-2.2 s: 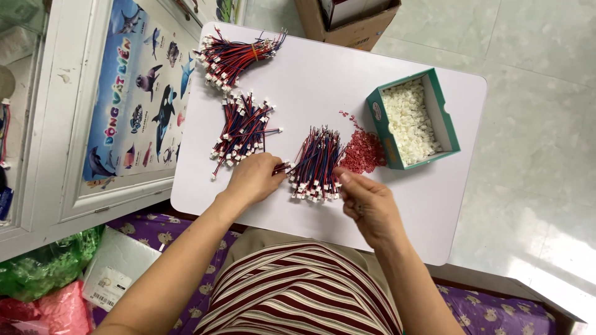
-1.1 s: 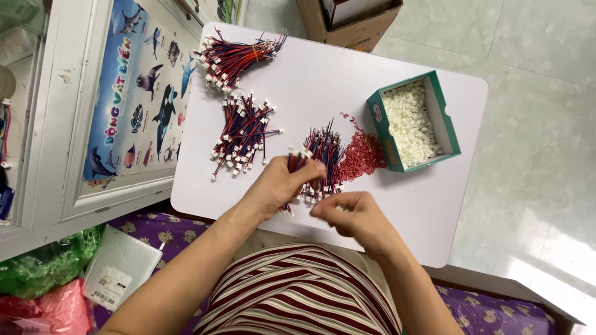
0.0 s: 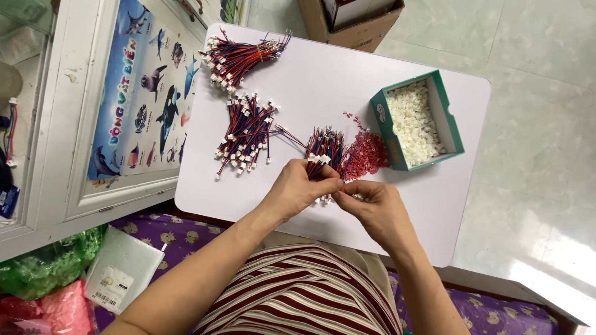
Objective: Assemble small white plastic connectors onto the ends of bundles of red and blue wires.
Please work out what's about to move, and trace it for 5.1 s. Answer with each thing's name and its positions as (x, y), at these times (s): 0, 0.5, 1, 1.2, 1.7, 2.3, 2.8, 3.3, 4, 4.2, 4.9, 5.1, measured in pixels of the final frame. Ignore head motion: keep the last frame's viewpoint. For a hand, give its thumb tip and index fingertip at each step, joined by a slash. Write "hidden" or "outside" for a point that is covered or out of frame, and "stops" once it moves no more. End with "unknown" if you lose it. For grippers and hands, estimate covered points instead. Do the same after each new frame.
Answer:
bunch of red and blue wires with white connectors: (315, 167) (304, 148) (325, 163) (328, 163) (336, 165) (342, 173) (339, 173) (335, 171) (316, 157) (320, 160) (318, 154) (284, 125)
red and blue wire lead: (341, 172) (325, 180) (358, 173) (355, 175) (362, 182) (361, 187) (359, 186) (358, 181) (328, 192) (328, 202) hidden hidden
handful of small white connectors: hidden hidden hidden (385, 197) (388, 201) (385, 210) (381, 210) (379, 211) (376, 208) (378, 209) (383, 207) (384, 207)
left hand: (339, 183)/(338, 187) (335, 150)/(336, 152) (355, 173)/(355, 176) (350, 176)/(346, 185) (356, 184)/(347, 190) (359, 189)/(343, 192) (355, 189)/(340, 192) (355, 183)/(347, 183) (345, 172)/(344, 174) (346, 179)/(338, 183) (327, 158)/(325, 154) (297, 119)/(296, 127)
right hand: (337, 194)/(336, 194) (327, 207)/(325, 208) (381, 167)/(366, 167) (383, 176)/(361, 158) (384, 176)/(368, 167) (378, 174)/(374, 187) (375, 172)/(368, 184) (376, 169)/(371, 179) (370, 170)/(365, 180) (372, 171)/(367, 181) (371, 170)/(358, 170) (377, 168)/(365, 164)

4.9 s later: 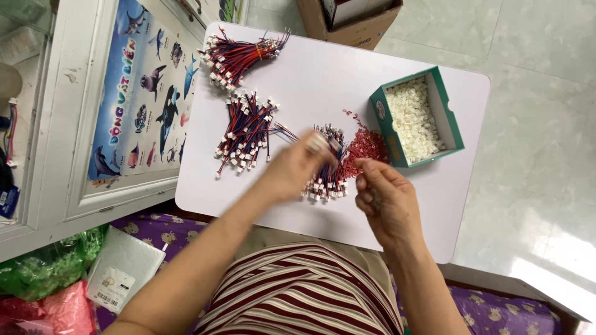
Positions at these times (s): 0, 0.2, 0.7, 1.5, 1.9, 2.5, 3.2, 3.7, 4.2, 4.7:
bunch of red and blue wires with white connectors: (317, 149) (282, 120) (321, 153) (319, 162) (307, 143) (329, 157) (329, 155) (334, 159) stops
red and blue wire lead: (288, 133) (288, 133) (308, 134) (340, 137) (326, 169) (361, 161) (359, 158) (357, 168) (356, 167) (350, 178)
left hand: (325, 152)/(323, 149) (295, 115)/(294, 123) (306, 154)/(315, 150) (339, 169)/(335, 167) (329, 139)/(330, 139) (350, 171)/(348, 177) (349, 170)/(343, 177) (350, 175)/(337, 180) (355, 173)/(346, 185) (346, 178)/(336, 174)
right hand: (369, 164)/(357, 164) (375, 162)/(363, 159) (335, 177)/(337, 167) (346, 178)/(337, 177) (327, 199)/(316, 198) (379, 161)/(366, 162) (374, 165)/(363, 160) (374, 175)/(365, 163) (370, 171)/(366, 163) (368, 174)/(363, 164)

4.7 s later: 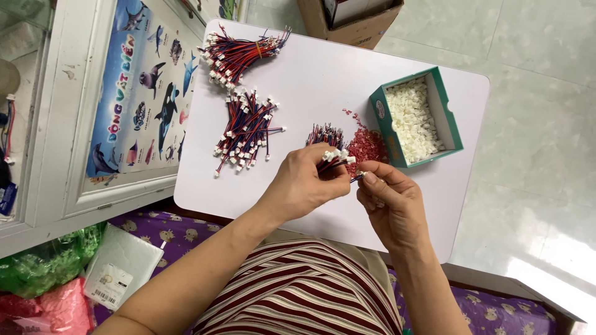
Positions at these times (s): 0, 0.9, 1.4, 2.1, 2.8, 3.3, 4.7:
bunch of red and blue wires with white connectors: (332, 163) (313, 168) (322, 188) (328, 192) (335, 178) (335, 162) (308, 153)
red and blue wire lead: hidden hidden hidden (359, 167) (364, 188) (346, 195) (329, 172)
left hand: (347, 179)/(336, 175) (315, 175)/(311, 176) (328, 194)/(321, 185) (353, 198)/(350, 192) (363, 181)/(361, 187) (362, 173)/(365, 180) (322, 166)/(319, 175)
right hand: (369, 175)/(364, 165) (375, 166)/(361, 171) (336, 187)/(338, 205) (357, 206)/(351, 207) (385, 171)/(373, 175) (382, 159)/(371, 162) (348, 158)/(343, 165)

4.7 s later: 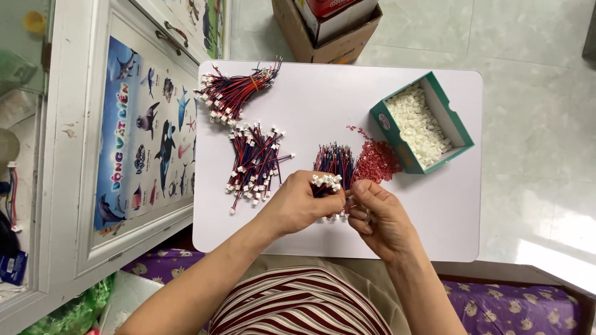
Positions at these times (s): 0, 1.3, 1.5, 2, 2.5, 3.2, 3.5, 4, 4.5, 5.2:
bunch of red and blue wires with white connectors: (323, 186) (318, 186) (323, 190) (321, 186) (313, 182) (319, 200) (319, 203) (315, 199) (301, 168) (328, 184)
red and blue wire lead: (346, 201) (337, 199) (340, 195) (327, 219) (318, 224) hidden hidden hidden hidden hidden
red and blue wire lead: hidden hidden hidden hidden hidden hidden hidden (340, 191) (330, 195) (329, 214)
left hand: (340, 198)/(338, 206) (336, 201)/(327, 212) (341, 199)/(335, 203) (336, 202)/(327, 200) (333, 203)/(328, 205) (329, 213)/(316, 199) (323, 212)/(312, 205) (339, 210)/(336, 213) (323, 160)/(322, 165) (350, 193)/(348, 199)
right hand: (362, 184)/(358, 191) (345, 198)/(338, 191) (351, 192)/(344, 185) (355, 193)/(347, 185) (346, 198)/(338, 190) (355, 190)/(348, 197) (341, 210)/(335, 217) (346, 215)/(340, 228) (333, 225)/(326, 230) (375, 189)/(364, 182)

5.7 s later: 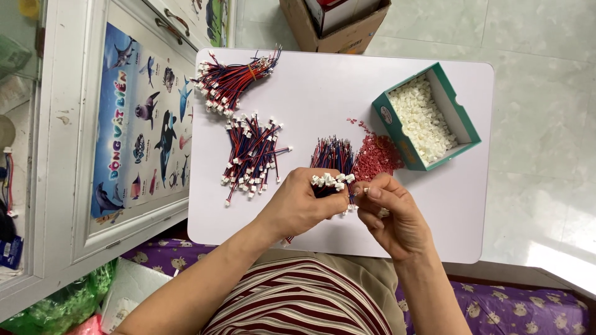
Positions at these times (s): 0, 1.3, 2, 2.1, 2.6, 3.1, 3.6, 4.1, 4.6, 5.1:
bunch of red and blue wires with white connectors: (327, 186) (324, 177) (323, 179) (322, 179) (330, 197) (332, 192) (331, 192) (333, 195) (315, 176) (318, 191)
red and blue wire lead: (319, 217) (311, 216) (317, 210) (317, 210) (349, 191) (349, 186) (349, 188) (350, 191) (324, 206) (323, 216)
handful of small white connectors: (383, 213) (375, 199) (380, 201) (380, 200) hidden hidden hidden hidden (380, 218) (381, 220)
left hand: (343, 198)/(340, 206) (341, 194)/(333, 201) (345, 190)/(346, 198) (342, 192)/(340, 200) (339, 202)/(339, 188) (342, 200)/(335, 186) (340, 196)/(333, 183) (342, 199)/(337, 186) (337, 185)/(329, 183) (342, 204)/(334, 214)
right hand: (376, 188)/(377, 190) (358, 191)/(351, 181) (362, 193)/(354, 184) (361, 196)/(354, 187) (359, 187)/(353, 180) (361, 183)/(354, 176) (362, 189)/(353, 178) (361, 190)/(354, 181) (366, 195)/(360, 187) (365, 199)/(359, 190)

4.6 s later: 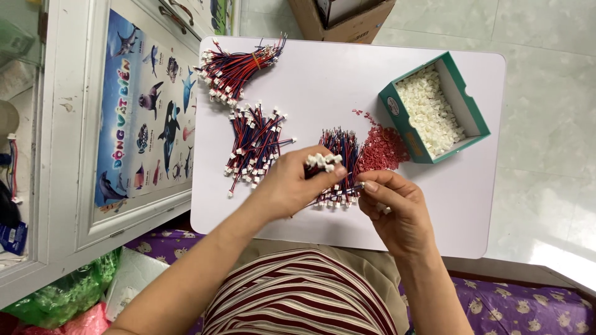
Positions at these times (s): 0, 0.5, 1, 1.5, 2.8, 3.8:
bunch of red and blue wires with white connectors: (319, 166) (322, 182) (322, 184) (325, 190) (317, 194) (323, 181)
red and blue wire lead: (328, 197) (326, 207) (327, 213) (322, 215) hidden hidden
handful of small white connectors: (385, 209) (386, 212) (383, 205) (381, 198) hidden hidden
left hand: (341, 175)/(333, 174) (346, 195)/(338, 205) (340, 199)/(337, 205) (341, 200)/(329, 204) (340, 211)/(335, 213) (352, 191)/(350, 193)
right hand: (371, 186)/(365, 178) (369, 190)/(363, 181) (366, 191)/(360, 181) (358, 191)/(352, 182) (348, 215)/(342, 223) (375, 182)/(366, 182)

